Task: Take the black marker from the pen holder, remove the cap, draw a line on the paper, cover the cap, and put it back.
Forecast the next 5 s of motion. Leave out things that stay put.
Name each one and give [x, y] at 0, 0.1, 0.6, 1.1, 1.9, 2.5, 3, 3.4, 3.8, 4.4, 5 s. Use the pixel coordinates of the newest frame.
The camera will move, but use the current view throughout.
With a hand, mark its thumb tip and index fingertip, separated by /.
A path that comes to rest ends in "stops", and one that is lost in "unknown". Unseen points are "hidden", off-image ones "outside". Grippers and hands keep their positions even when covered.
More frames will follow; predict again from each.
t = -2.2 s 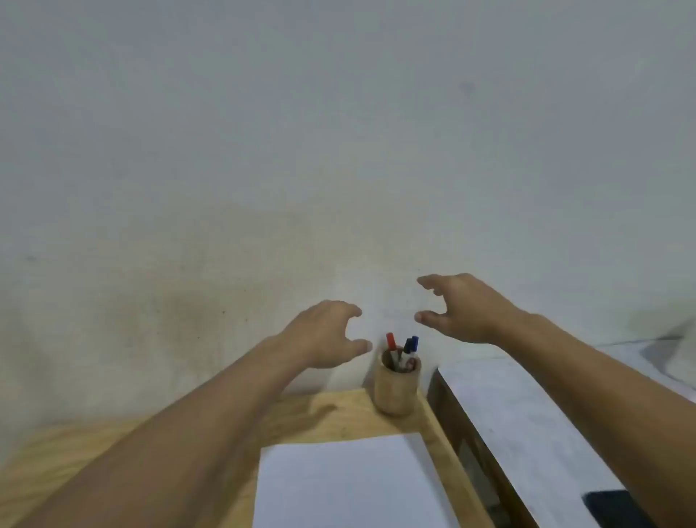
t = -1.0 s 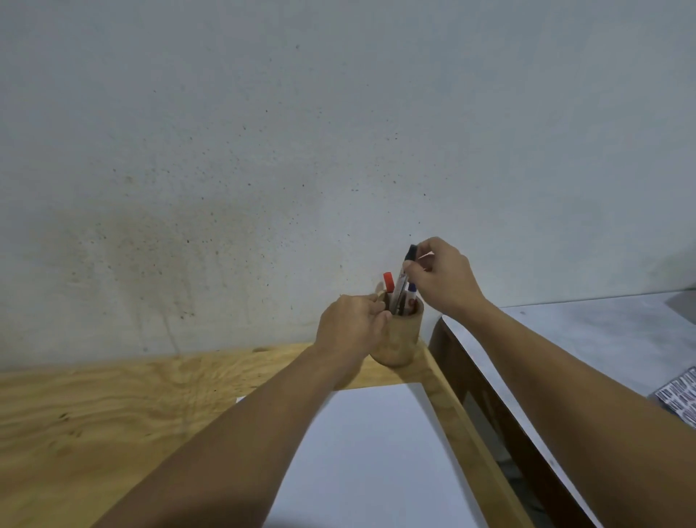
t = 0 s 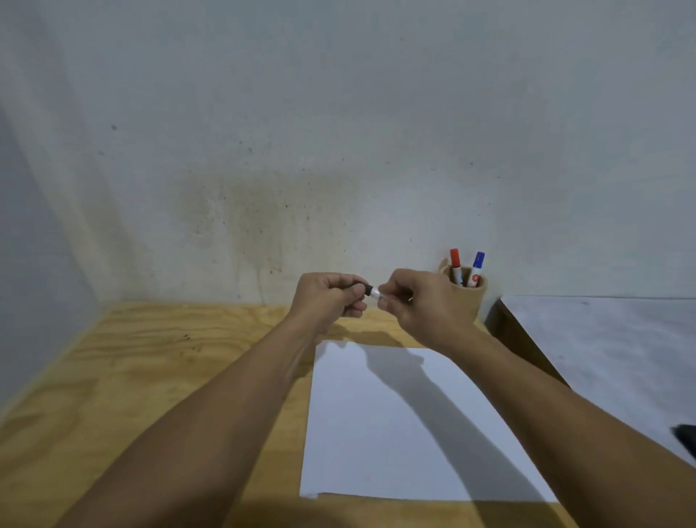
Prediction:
black marker: [378, 294] [379, 298] [399, 312] [380, 298] [354, 319] [353, 321] [357, 321] [364, 316] [361, 303] [366, 297] [482, 238]
black marker cap: [367, 290] [357, 292] [328, 309] [303, 324] [301, 327] [301, 327] [301, 327] [301, 323] [308, 312] [323, 307] [432, 272]
left hand: [362, 291]/[367, 289] [351, 291]/[354, 293] [298, 325]/[302, 326] [305, 324]/[291, 312] [329, 367]/[317, 345] [328, 367]/[316, 347] [329, 369]/[317, 347] [311, 326]/[308, 314] [302, 317]/[306, 311] [319, 312]/[322, 307] [422, 296]/[426, 278]
right hand: [380, 299]/[384, 298] [382, 304]/[383, 301] [377, 309]/[370, 292] [354, 308]/[352, 317] [325, 335]/[332, 334] [323, 335]/[331, 334] [327, 333]/[331, 334] [339, 324]/[341, 322] [339, 306]/[342, 307] [343, 297]/[341, 304] [492, 248]/[495, 258]

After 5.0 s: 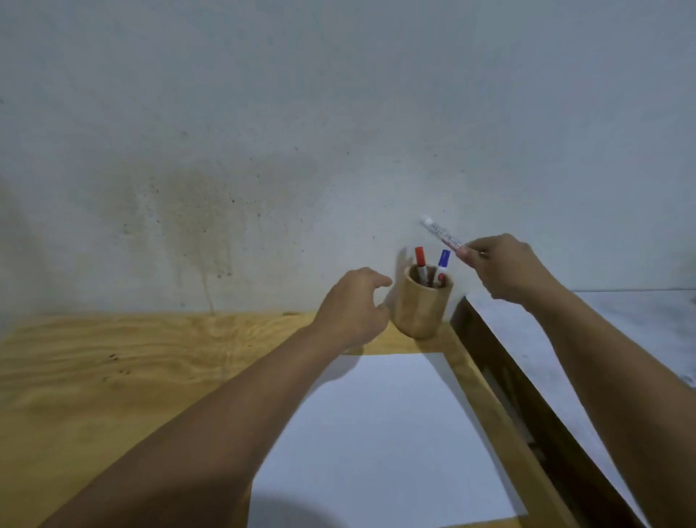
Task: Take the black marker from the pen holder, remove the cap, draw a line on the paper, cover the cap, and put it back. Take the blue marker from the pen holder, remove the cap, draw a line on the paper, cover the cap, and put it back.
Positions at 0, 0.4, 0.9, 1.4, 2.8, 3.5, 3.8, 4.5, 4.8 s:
black marker: [446, 237] [451, 267] [448, 272] [445, 277] stops
black marker cap: [395, 274] [463, 249] [458, 259] [453, 269] stops
blue marker: [440, 272] [440, 272] [437, 271] [486, 214] [342, 315] [319, 320] [311, 325] [311, 331] [311, 333]
blue marker cap: [444, 258] [444, 258] [439, 255] [509, 172] [238, 337] [233, 347] stops
left hand: [384, 301]/[389, 281] [407, 312]/[421, 293] [404, 310]/[420, 281] [427, 305]/[423, 284] [233, 345]/[239, 347] [276, 393]/[269, 374] [276, 395]/[268, 370] stops
right hand: [456, 247]/[459, 257] [450, 260]/[451, 248] [435, 262]/[441, 266] [502, 179]/[501, 176] [338, 311]/[316, 294] [283, 339]/[287, 337] [279, 347]/[285, 346] [280, 350]/[282, 350] [281, 355]/[283, 355]

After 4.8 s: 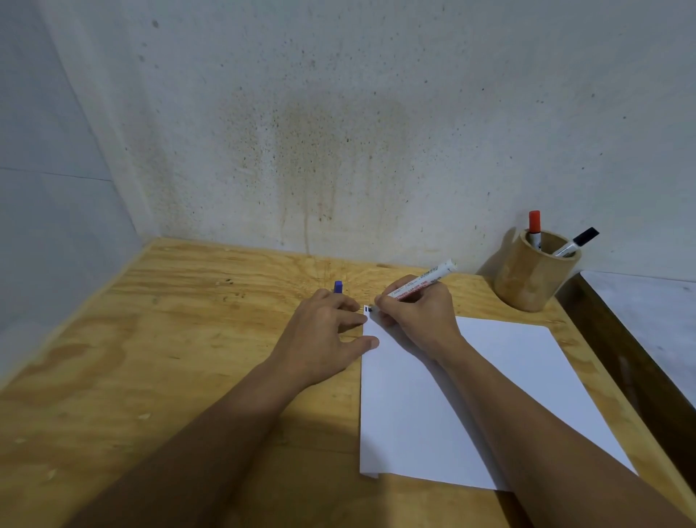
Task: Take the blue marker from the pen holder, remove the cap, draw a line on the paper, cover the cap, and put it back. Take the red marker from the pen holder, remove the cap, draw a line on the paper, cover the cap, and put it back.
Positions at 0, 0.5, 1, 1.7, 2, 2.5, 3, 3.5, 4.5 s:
blue marker: [416, 284] [431, 279] [443, 253] [492, 250] [587, 232] [606, 232] [579, 245] stops
blue marker cap: [338, 287] [338, 286] [361, 263] [426, 260] [514, 256] [645, 207] [582, 235] hidden hidden
red marker: [535, 232] [535, 232] [535, 232] [535, 232] [535, 232] [535, 232] [535, 232] [538, 233] [524, 214]
red marker cap: [534, 221] [534, 221] [534, 221] [534, 221] [534, 221] [534, 221] [534, 221] [537, 216] [507, 205]
left hand: [378, 335]/[368, 310] [346, 289]/[340, 268] [357, 269]/[360, 260] [418, 261]/[420, 261] [484, 249]/[464, 245] [522, 270]/[537, 246] [518, 274]/[538, 247] [509, 277]/[535, 239] [498, 211]/[492, 192]
right hand: [382, 301]/[383, 302] [392, 284]/[399, 286] [410, 255]/[411, 255] [447, 248]/[447, 259] [540, 229]/[527, 242] [620, 212]/[614, 209] [573, 218]/[572, 223] [539, 217]/[543, 217] [524, 214]/[527, 215]

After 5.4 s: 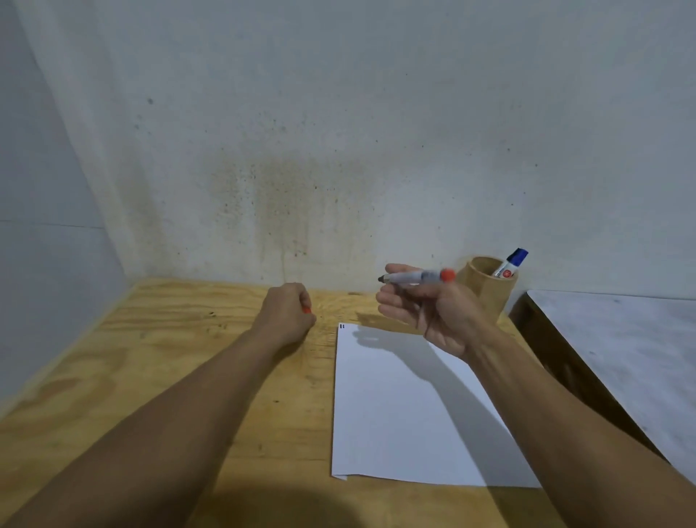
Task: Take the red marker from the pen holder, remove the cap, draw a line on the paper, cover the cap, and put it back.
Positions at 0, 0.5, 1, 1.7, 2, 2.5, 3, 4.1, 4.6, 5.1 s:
red marker: [418, 278] [392, 290] [380, 309] [380, 311] [381, 311] [395, 289] [417, 268] [522, 246] [498, 254] [494, 260]
red marker cap: [308, 310] [308, 310] [307, 310] [307, 310] [307, 310] [308, 306] [362, 281] hidden [509, 235] [498, 245]
left hand: [313, 318]/[310, 309] [348, 343]/[343, 327] [349, 351]/[339, 333] [349, 351]/[339, 331] [350, 351]/[338, 331] [316, 313]/[316, 306] [356, 286]/[361, 280] [474, 285]/[476, 269] [472, 301]/[485, 268] [472, 306]/[483, 267]
right hand: [398, 290]/[382, 275] [364, 300]/[365, 305] [351, 321]/[356, 323] [351, 321]/[356, 324] [353, 322]/[358, 324] [370, 293]/[372, 289] [394, 270]/[399, 271] [548, 228]/[546, 234] [496, 236]/[502, 229] [500, 242]/[493, 234]

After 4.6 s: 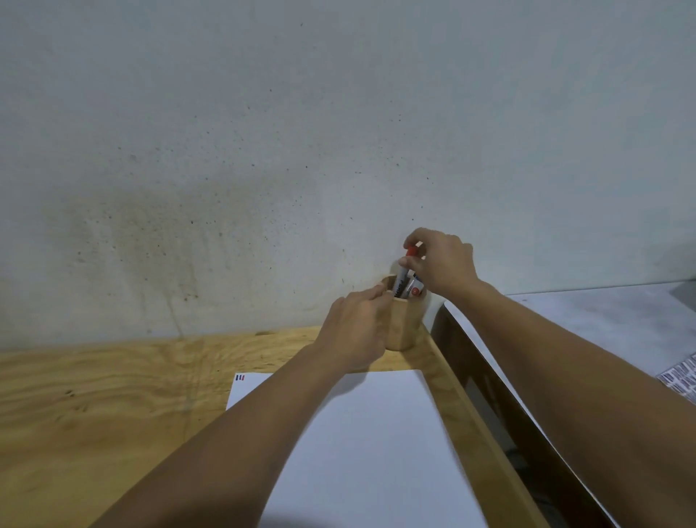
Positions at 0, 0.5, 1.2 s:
left hand: [381, 329]/[391, 290] [382, 333]/[390, 290] [380, 343]/[383, 291]
right hand: [399, 254]/[406, 246] [406, 260]/[400, 252] [415, 268]/[420, 243]

